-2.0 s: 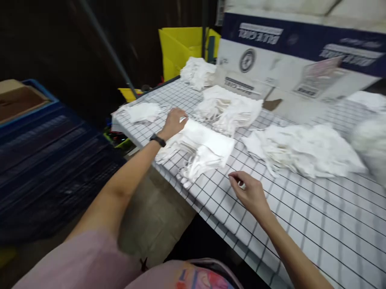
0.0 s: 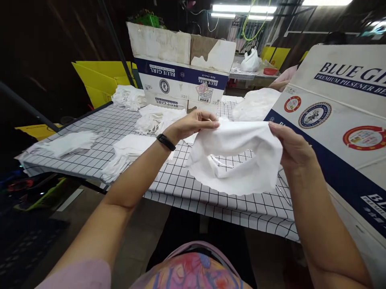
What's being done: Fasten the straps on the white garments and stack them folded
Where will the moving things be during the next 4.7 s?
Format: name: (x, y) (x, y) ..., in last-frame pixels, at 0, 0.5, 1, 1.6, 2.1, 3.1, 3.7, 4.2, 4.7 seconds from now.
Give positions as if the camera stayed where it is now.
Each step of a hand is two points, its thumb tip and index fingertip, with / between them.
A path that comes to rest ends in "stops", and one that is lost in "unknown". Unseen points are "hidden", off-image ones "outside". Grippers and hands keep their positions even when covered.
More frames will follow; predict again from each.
white strapped camisole top: (236, 154) (232, 153) (218, 171) (224, 169) (238, 159) (225, 158) (226, 140) (247, 130) (244, 173)
left hand: (221, 125)/(217, 127) (217, 129)/(224, 157) (227, 149)/(222, 150) (234, 151)/(223, 149) (200, 139)/(193, 137) (190, 129)/(184, 124) (186, 118)/(187, 118) (175, 91)/(181, 83) (175, 126)/(180, 115)
right hand: (265, 124)/(264, 132) (247, 144)/(237, 143) (222, 183)/(222, 184) (242, 150)/(242, 156) (280, 139)/(280, 146) unknown

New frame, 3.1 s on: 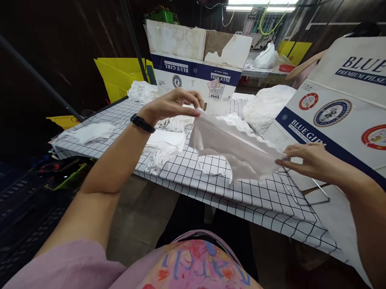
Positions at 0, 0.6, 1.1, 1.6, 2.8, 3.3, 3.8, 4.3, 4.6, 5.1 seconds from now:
white strapped camisole top: (235, 148) (236, 133) (259, 120) (253, 160) (223, 171) (223, 170) (223, 171) (225, 169) (230, 167) (233, 161)
left hand: (203, 120)/(198, 115) (200, 110)/(200, 110) (194, 82)/(200, 75) (191, 115)/(197, 104) (196, 152)/(198, 148) (198, 152)/(201, 150) (199, 152)/(201, 150) (200, 149)/(200, 148) (201, 146)/(201, 144) (204, 140)/(205, 137)

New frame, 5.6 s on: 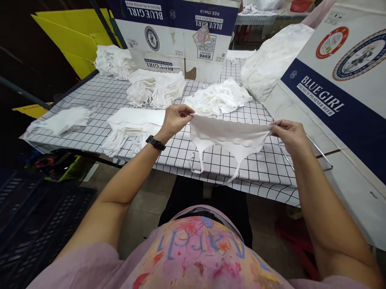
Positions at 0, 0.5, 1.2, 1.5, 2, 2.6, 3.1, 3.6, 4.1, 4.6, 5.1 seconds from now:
white strapped camisole top: (229, 136) (236, 113) (234, 131) (224, 156) (225, 159) (232, 163) (222, 139) (220, 137) (220, 137) (222, 138) (225, 135)
left hand: (193, 116)/(195, 113) (193, 91)/(194, 84) (192, 109)/(195, 107) (187, 163)/(193, 164) (188, 169)/(194, 170) (190, 138)/(187, 140) (194, 124)/(195, 122) (251, 163)/(254, 153) (251, 167)/(254, 153) (252, 166)/(255, 154) (229, 144)/(234, 143)
right hand: (270, 128)/(268, 126) (286, 104)/(285, 99) (287, 120)/(287, 117) (263, 174)/(261, 172) (262, 179)/(261, 176) (279, 152)/(283, 150) (251, 129)/(252, 128) (249, 182)/(247, 186) (253, 209)/(246, 211) (287, 231)/(277, 221) (265, 192)/(261, 181)

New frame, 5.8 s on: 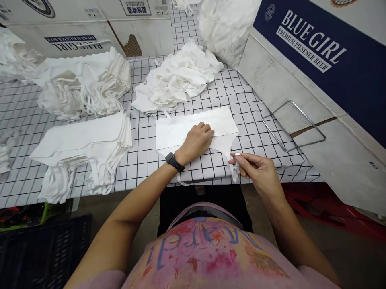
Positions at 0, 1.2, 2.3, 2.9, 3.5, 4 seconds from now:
left hand: (212, 136)/(212, 138) (214, 132)/(213, 137) (214, 133)/(211, 141) (215, 135)/(211, 143) (208, 146)/(212, 142) (163, 175)/(173, 169)
right hand: (235, 156)/(230, 154) (217, 133)/(217, 140) (211, 137)/(217, 144) (212, 138)/(218, 145) (224, 177)/(226, 182) (181, 192)/(184, 191)

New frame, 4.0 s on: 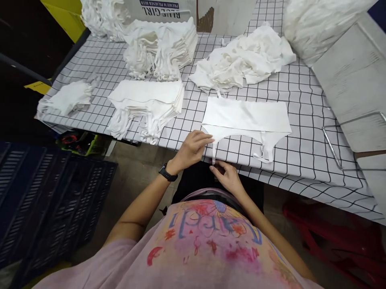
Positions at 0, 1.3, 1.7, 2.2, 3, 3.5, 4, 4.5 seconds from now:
left hand: (205, 144)/(215, 142) (212, 153)/(219, 148) (212, 153)/(220, 148) (212, 153)/(219, 148) (219, 138)/(223, 137) (223, 125)/(224, 127) (229, 121)/(229, 124) (230, 120)/(227, 128)
right hand: (211, 166)/(211, 167) (238, 212)/(231, 202) (247, 214)/(235, 213) (255, 221)/(239, 219) (239, 157)/(235, 159) (236, 130)/(234, 135) (233, 122)/(232, 129) (231, 121)/(232, 128)

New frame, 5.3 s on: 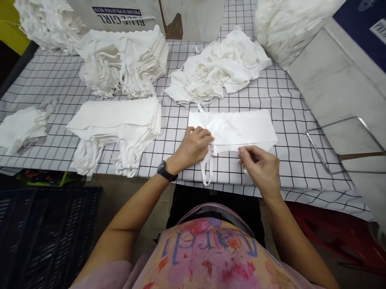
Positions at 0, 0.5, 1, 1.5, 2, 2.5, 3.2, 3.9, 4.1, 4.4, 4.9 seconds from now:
white strapped camisole top: (232, 133) (230, 133) (230, 133) (231, 133) (235, 138) (232, 138) (228, 135) (230, 134) (231, 132) (247, 116) (269, 44)
left hand: (206, 142)/(213, 142) (190, 141)/(193, 132) (234, 155)/(254, 152) (233, 156)/(254, 148) (213, 147)/(210, 151) (207, 191)/(203, 191) (190, 122)/(189, 119) (190, 120)/(191, 118) (188, 115)/(189, 116) (180, 99)/(183, 98) outside
right hand: (240, 147)/(237, 150) (274, 155)/(271, 149) (261, 179)/(262, 181) (269, 190)/(270, 179) (281, 190)/(278, 184) (245, 174)/(240, 166) (271, 119)/(275, 120) (264, 113)/(268, 114) (278, 109)/(281, 107) (334, 93)/(327, 85) unknown

